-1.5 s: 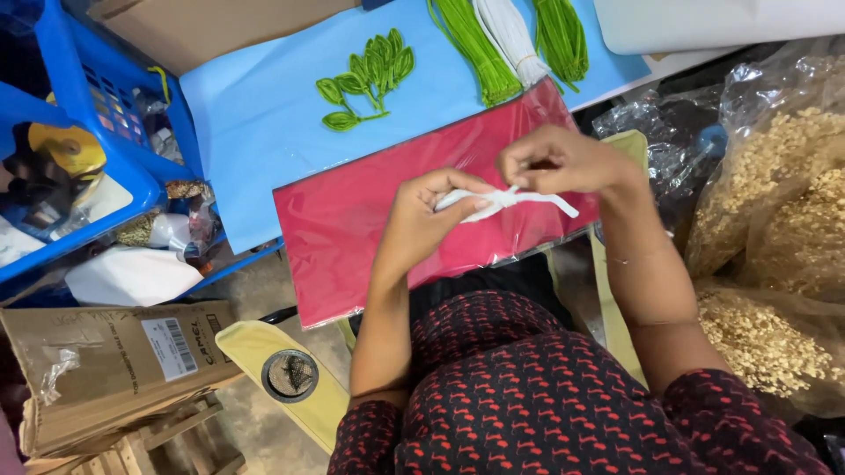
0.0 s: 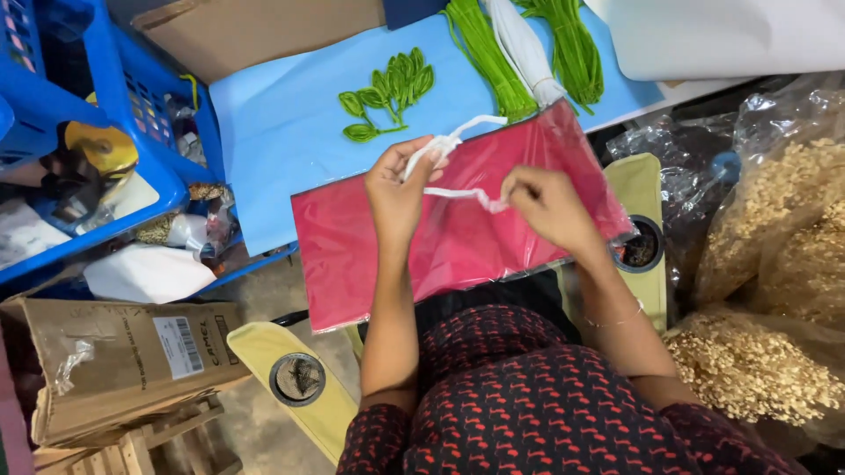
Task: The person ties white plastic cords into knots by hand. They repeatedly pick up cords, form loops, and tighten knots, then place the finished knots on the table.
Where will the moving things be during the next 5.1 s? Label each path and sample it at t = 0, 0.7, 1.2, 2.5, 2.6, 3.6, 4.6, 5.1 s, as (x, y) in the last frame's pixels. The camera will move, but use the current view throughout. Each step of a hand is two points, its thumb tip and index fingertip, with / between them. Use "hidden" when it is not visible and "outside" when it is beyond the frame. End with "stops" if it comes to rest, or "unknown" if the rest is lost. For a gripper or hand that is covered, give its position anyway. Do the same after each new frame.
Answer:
bent white pipe cleaner piece: (440, 156) (491, 161) (486, 165) (472, 147) (472, 148) (493, 175) (485, 182) (483, 163)
left hand: (436, 156)/(430, 139) (477, 178)/(477, 154) (456, 161)/(466, 151) (485, 153)/(478, 132) (486, 152)/(479, 130) (503, 187)/(500, 187) (507, 198)/(504, 185) (497, 174)/(493, 156)
right hand: (512, 192)/(503, 197) (508, 147)/(509, 129) (512, 140)/(498, 123) (514, 183)/(514, 163) (512, 192)/(513, 169) (504, 159)/(508, 151) (488, 158)/(486, 148) (516, 150)/(537, 105)

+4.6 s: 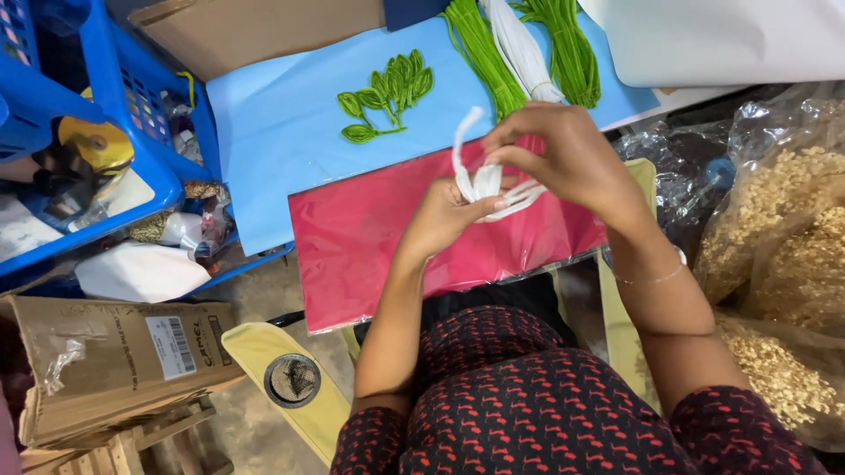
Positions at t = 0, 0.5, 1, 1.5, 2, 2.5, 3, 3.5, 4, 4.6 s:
bent white pipe cleaner piece: (486, 183) (484, 165) (494, 189) (496, 201) (496, 171) (493, 170) (491, 169) (492, 159) (486, 160) (490, 166)
left hand: (507, 200)/(505, 187) (498, 176)/(493, 158) (514, 210)/(517, 195) (515, 231)/(524, 226) (481, 181)/(477, 128) (487, 145)/(495, 138) (497, 178)/(493, 153) (503, 169)/(497, 134) (491, 152)/(495, 143) (490, 158)/(489, 151)
right hand: (490, 159)/(488, 150) (517, 152)/(538, 107) (498, 186)/(499, 160) (484, 203)/(479, 180) (495, 152)/(499, 138) (498, 147)/(504, 131) (495, 153)/(507, 146) (501, 137)/(512, 132) (498, 142)/(508, 131) (500, 152)/(505, 148)

